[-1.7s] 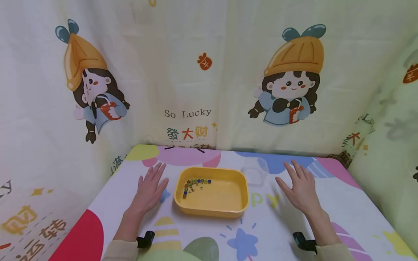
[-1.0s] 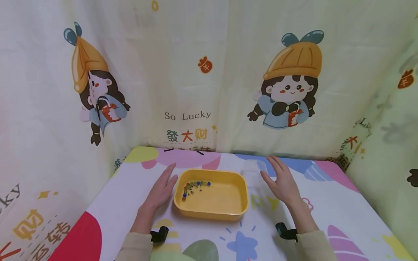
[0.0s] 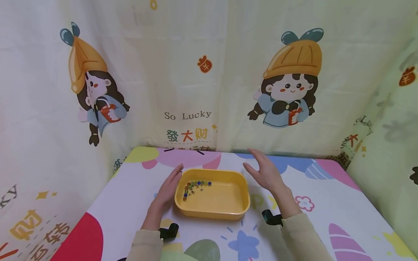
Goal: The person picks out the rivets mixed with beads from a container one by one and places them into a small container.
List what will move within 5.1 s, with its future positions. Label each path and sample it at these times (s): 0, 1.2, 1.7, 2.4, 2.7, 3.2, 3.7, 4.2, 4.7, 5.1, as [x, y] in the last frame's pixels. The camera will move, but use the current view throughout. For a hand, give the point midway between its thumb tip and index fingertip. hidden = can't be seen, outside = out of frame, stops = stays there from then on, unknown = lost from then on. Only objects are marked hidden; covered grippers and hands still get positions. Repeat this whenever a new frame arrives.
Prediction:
right hand: [246, 158] [224, 159] [218, 158] [204, 163] [200, 170] [198, 181] [198, 190] [198, 194] [201, 195] [199, 191]

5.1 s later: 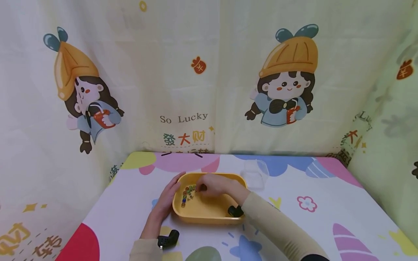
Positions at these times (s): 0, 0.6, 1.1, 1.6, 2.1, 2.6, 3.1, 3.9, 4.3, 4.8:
small metal rivet: [197, 191] [196, 184] [201, 172] [217, 161] [234, 157] [247, 160] [253, 163] hidden hidden hidden
right hand: [198, 195] [196, 186] [201, 175] [217, 164] [235, 160] [248, 162] [254, 166] [254, 166] [251, 163] [236, 159]

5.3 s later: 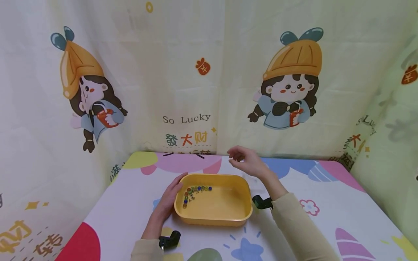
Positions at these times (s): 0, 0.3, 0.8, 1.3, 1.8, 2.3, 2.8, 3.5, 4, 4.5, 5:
right hand: [228, 159] [221, 159] [208, 166] [203, 173] [200, 177] [200, 185] [199, 191] [200, 195] [199, 201] [198, 204] [202, 205]

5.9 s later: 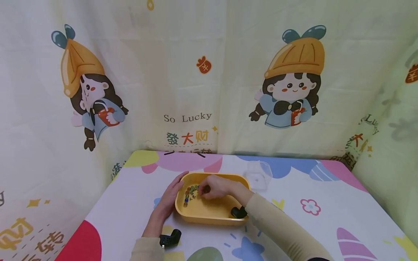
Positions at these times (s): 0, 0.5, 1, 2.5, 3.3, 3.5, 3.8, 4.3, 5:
small metal rivet: [199, 196] [198, 190] [202, 180] [248, 165] [256, 167] [257, 171] hidden hidden hidden
right hand: [201, 199] [199, 190] [203, 183] [249, 166] [256, 169] [257, 169] [258, 167] [255, 166] [244, 162]

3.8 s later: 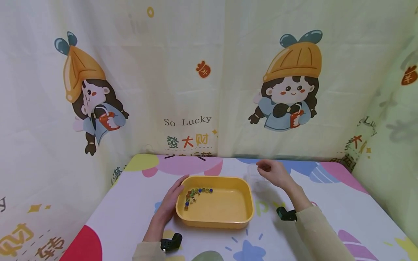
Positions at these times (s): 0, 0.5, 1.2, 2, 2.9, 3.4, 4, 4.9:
right hand: [258, 169] [255, 168] [245, 164] [231, 161] [215, 165] [207, 169] [200, 180] [198, 191]

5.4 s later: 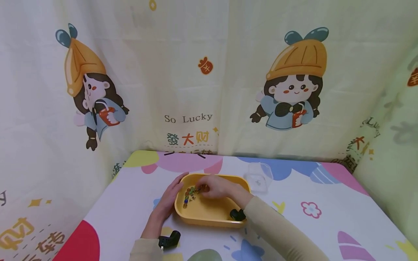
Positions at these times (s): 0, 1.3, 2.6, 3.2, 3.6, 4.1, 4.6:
small metal rivet: hidden hidden [202, 193] [202, 185] [204, 179] [213, 173] [223, 168]
right hand: [197, 194] [200, 200] [202, 196] [202, 187] [205, 182] [213, 176] [223, 172]

